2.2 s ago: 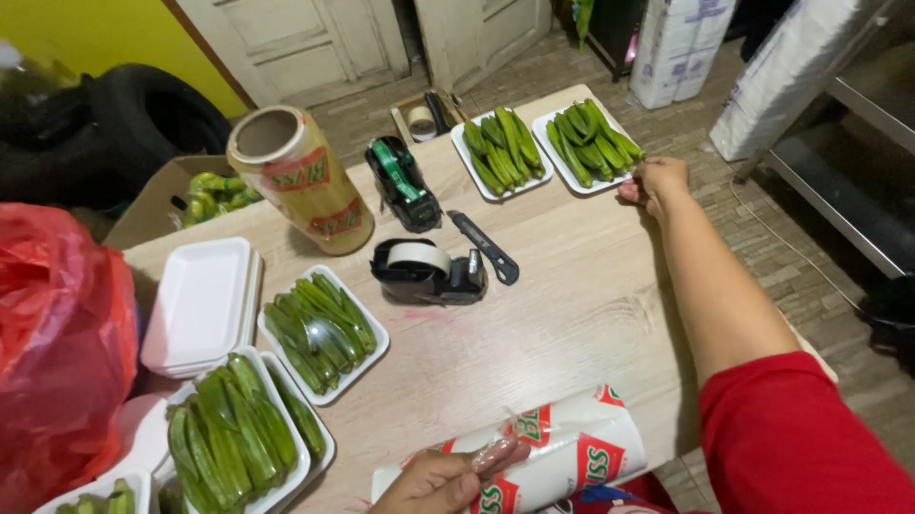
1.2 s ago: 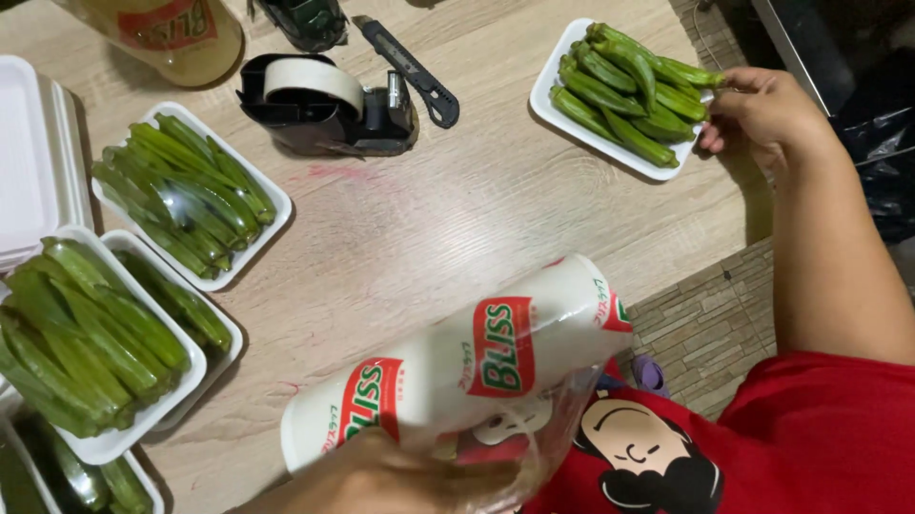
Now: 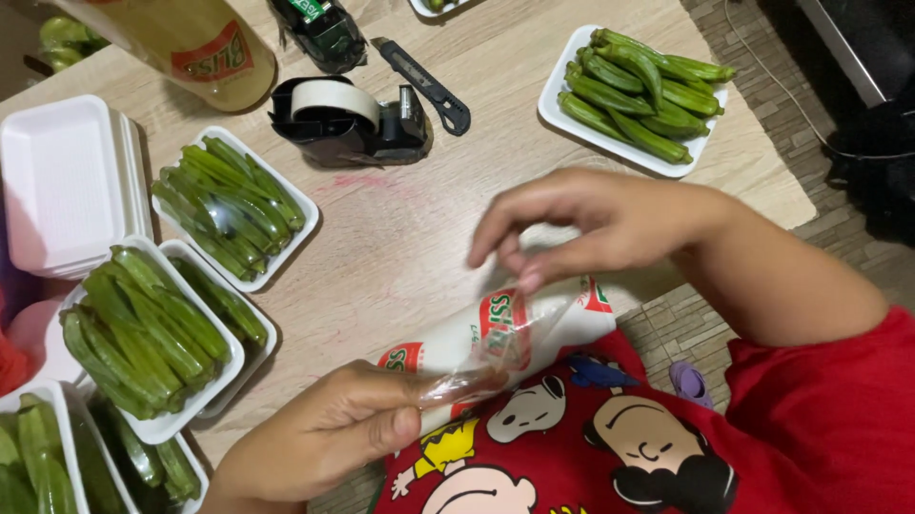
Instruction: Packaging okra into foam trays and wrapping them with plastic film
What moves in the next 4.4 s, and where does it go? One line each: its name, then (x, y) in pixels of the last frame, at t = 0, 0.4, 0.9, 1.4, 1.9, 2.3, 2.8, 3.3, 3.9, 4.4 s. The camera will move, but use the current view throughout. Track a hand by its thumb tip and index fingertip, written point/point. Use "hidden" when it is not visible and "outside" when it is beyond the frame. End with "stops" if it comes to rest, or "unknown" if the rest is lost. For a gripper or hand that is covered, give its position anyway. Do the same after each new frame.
white foam tray of okra: (633, 101) (633, 101) (633, 101) (611, 100) (581, 101) (463, 162) (376, 265) (368, 259) (353, 260) (376, 281)
white Bliss plastic film roll: (479, 343) (465, 355) (465, 358) (462, 360) (468, 358) (472, 354) (443, 362) (456, 339) (298, 365) (513, 306)
left hand: (418, 422)/(430, 437) (468, 508)/(538, 470) (486, 503)/(547, 464) outside/(549, 468) (489, 506)/(559, 470) (495, 501)/(570, 487) (447, 487)/(534, 421) (454, 450)/(557, 378) (457, 467)/(535, 442) (408, 434)/(533, 365)

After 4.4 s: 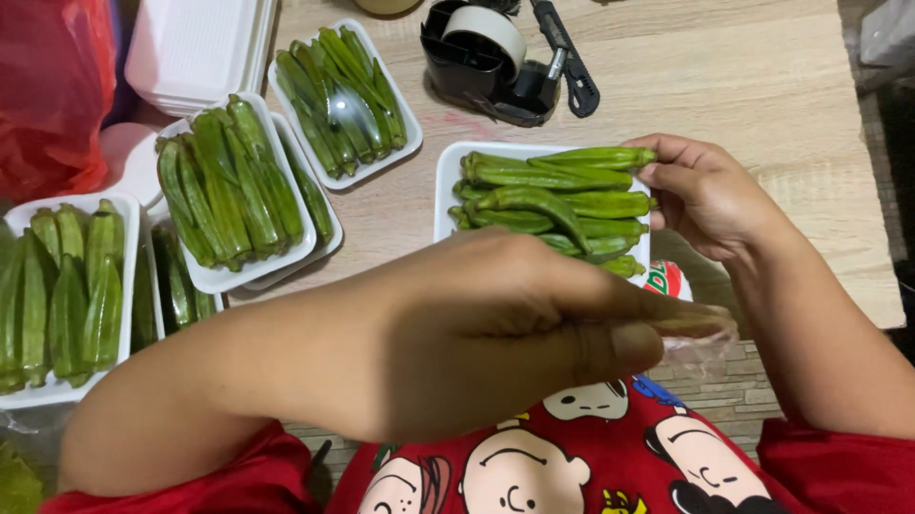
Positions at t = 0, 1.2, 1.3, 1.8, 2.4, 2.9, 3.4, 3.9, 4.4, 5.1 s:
white foam tray of okra: (543, 211) (536, 257) (535, 255) (529, 259) (526, 261) stops
white Bliss plastic film roll: (650, 286) (529, 350) stops
left hand: (647, 339)/(728, 331) (506, 175)/(505, 203) (502, 175)/(502, 202) (516, 166)/(476, 195) (517, 167)/(487, 203) (520, 168)/(477, 193) (508, 170)/(499, 203) (518, 163)/(475, 188) (515, 163)/(473, 194) (482, 156)/(462, 176)
right hand: (640, 174)/(621, 155) (631, 199)/(598, 181) (640, 184)/(610, 164) (640, 178)/(634, 178) (666, 107)/(670, 102) (657, 100)/(670, 90) (599, 133)/(600, 121) (623, 127)/(617, 115) (606, 199)/(573, 197) (608, 197)/(584, 206)

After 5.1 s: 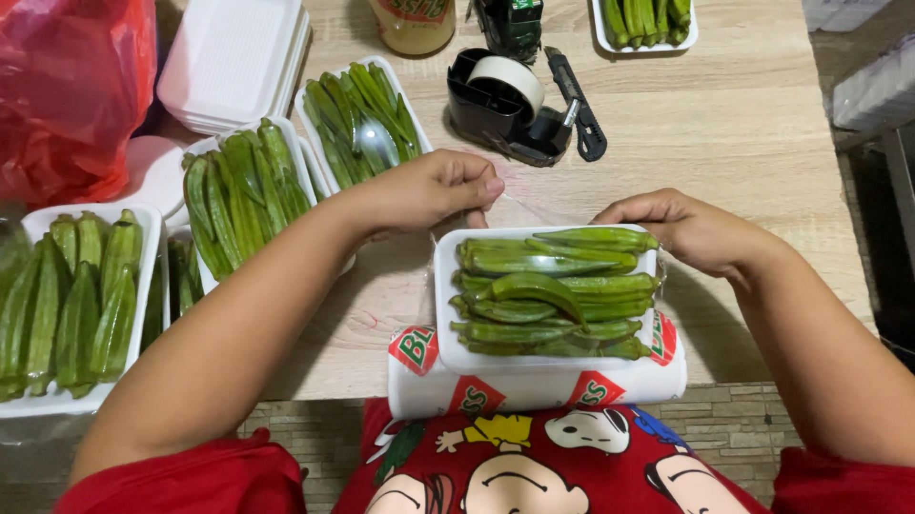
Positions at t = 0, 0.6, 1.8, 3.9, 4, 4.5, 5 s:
white foam tray of okra: (546, 298) (544, 306) (546, 315) (533, 301) (543, 300) (542, 296) (545, 256)
white Bliss plastic film roll: (538, 380) (538, 380) (538, 380) (538, 380) (538, 380) (530, 378) (538, 356)
left hand: (502, 191)/(481, 208) (486, 225)/(477, 239) (493, 269)/(506, 266) (434, 217)/(477, 234) (439, 217)/(460, 232) (438, 219)/(532, 259) (431, 175)/(524, 210)
right hand: (614, 236)/(591, 243) (630, 254)/(613, 264) (652, 278)/(637, 289) (830, 204)/(772, 201) (813, 224)/(761, 219) (638, 305)/(614, 290) (653, 350)/(674, 249)

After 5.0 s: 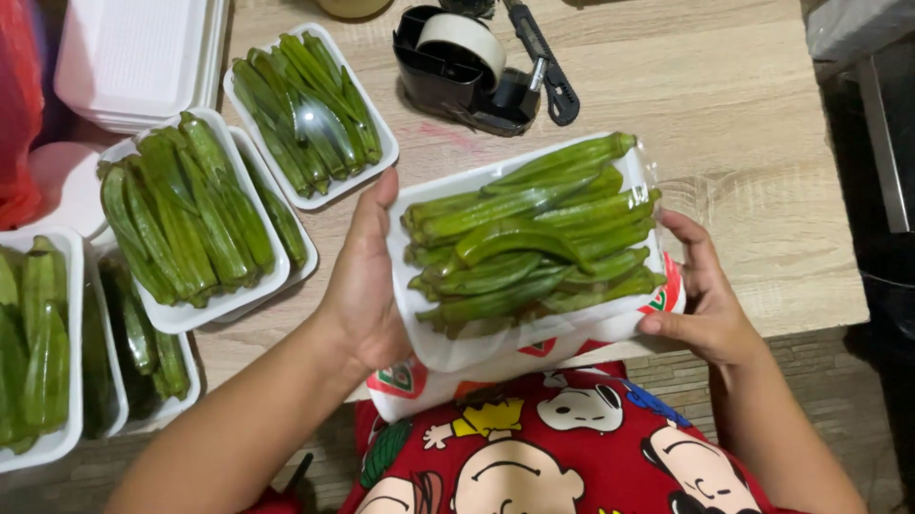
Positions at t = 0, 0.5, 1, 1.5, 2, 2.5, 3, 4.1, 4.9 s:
white foam tray of okra: (526, 250) (529, 206) (518, 197) (518, 179) (510, 171) (506, 156) (506, 159) (560, 188) (559, 295)
white Bliss plastic film roll: (528, 353) (524, 313) (522, 302) (499, 310) (492, 304) (490, 297) (498, 287) hidden (541, 209)
left hand: (387, 171)/(499, 198) (391, 123)/(500, 149) (383, 115)/(481, 147) (381, 95)/(447, 156) (380, 88)/(443, 138) (375, 77)/(440, 128) (387, 68)/(479, 88) (422, 73)/(532, 125) (445, 217)/(519, 237)
right hand: (646, 328)/(662, 217) (626, 297)/(640, 237) (629, 287)/(653, 237) (493, 359)/(475, 345) (431, 325)/(406, 305) (421, 299)/(384, 290) (451, 342)/(422, 343) (615, 267)/(622, 246) (683, 180)/(632, 200)

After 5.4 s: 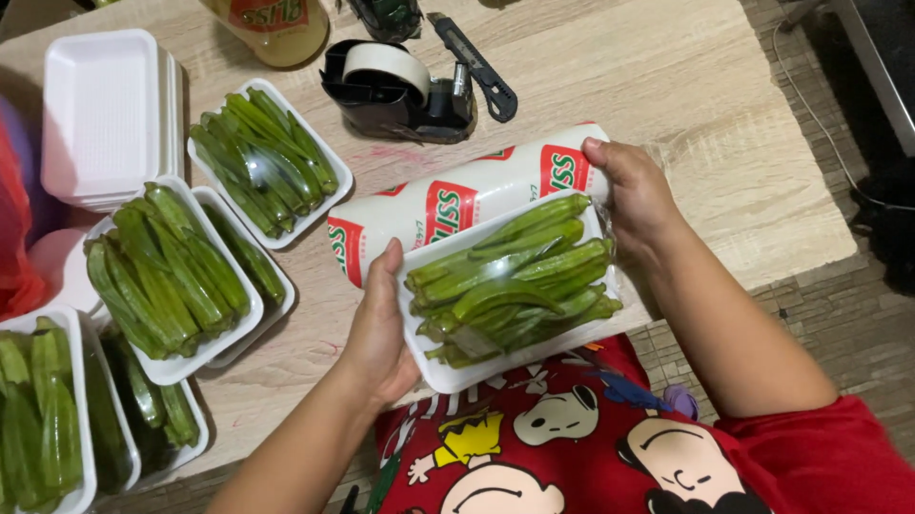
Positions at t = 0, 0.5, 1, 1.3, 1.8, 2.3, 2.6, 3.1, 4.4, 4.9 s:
white foam tray of okra: (509, 290) (519, 296) (521, 310) (520, 320) (523, 331) (521, 331) (530, 331) (524, 331) (525, 339) (514, 325)
white Bliss plastic film roll: (466, 201) (471, 208) (475, 215) (476, 230) stops
left hand: (396, 240)/(469, 249) (419, 247)/(479, 255) (423, 263)/(474, 268) (434, 274)/(489, 286) (438, 276)/(491, 298) (413, 303)/(462, 310) (356, 364)/(405, 353) (406, 291)/(465, 276) (428, 294)/(467, 287) (422, 279)/(455, 267)
right hand: (581, 144)/(573, 163) (584, 145)/(571, 156) (637, 201)/(577, 233) (579, 216)/(553, 231) (565, 244)/(549, 258) (565, 244)/(551, 254) (574, 247)/(553, 256) (569, 244)/(550, 247) (565, 255)/(545, 266) (570, 66)/(565, 64)

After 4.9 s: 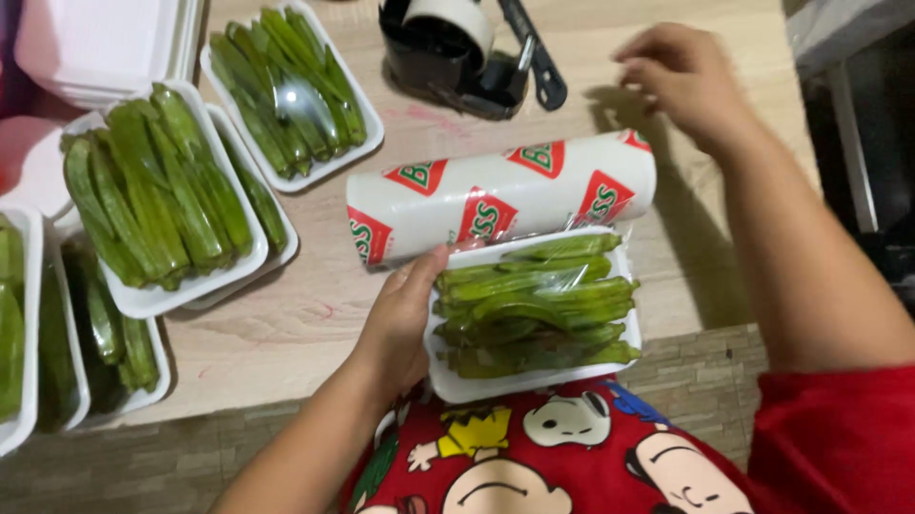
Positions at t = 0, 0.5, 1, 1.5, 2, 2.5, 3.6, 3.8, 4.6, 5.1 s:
white foam tray of okra: (532, 314) (526, 310) (523, 317) (524, 332) (526, 342) (529, 345) stops
black utility knife: (533, 50) (568, 25) (709, 60) (607, 209) (554, 260) (560, 265) (578, 255) (606, 258) (670, 239) (542, 256)
left hand: (445, 250)/(478, 246) (445, 249)/(481, 242) (445, 256)/(482, 246) (451, 274)/(488, 265) (455, 280)/(491, 269) (455, 289)/(488, 275) (458, 292)/(491, 280) (457, 292)/(489, 280) (458, 289)/(488, 278) (457, 285)/(498, 276)
right hand: (624, 68)/(620, 65) (579, 56)/(580, 42) (722, 133)/(704, 65) (656, 229)/(619, 195) (662, 267)/(595, 239) (655, 261)/(597, 246) (654, 264)/(641, 275) (686, 270)/(664, 276) (739, 249)/(701, 214) (618, 244)/(600, 236)

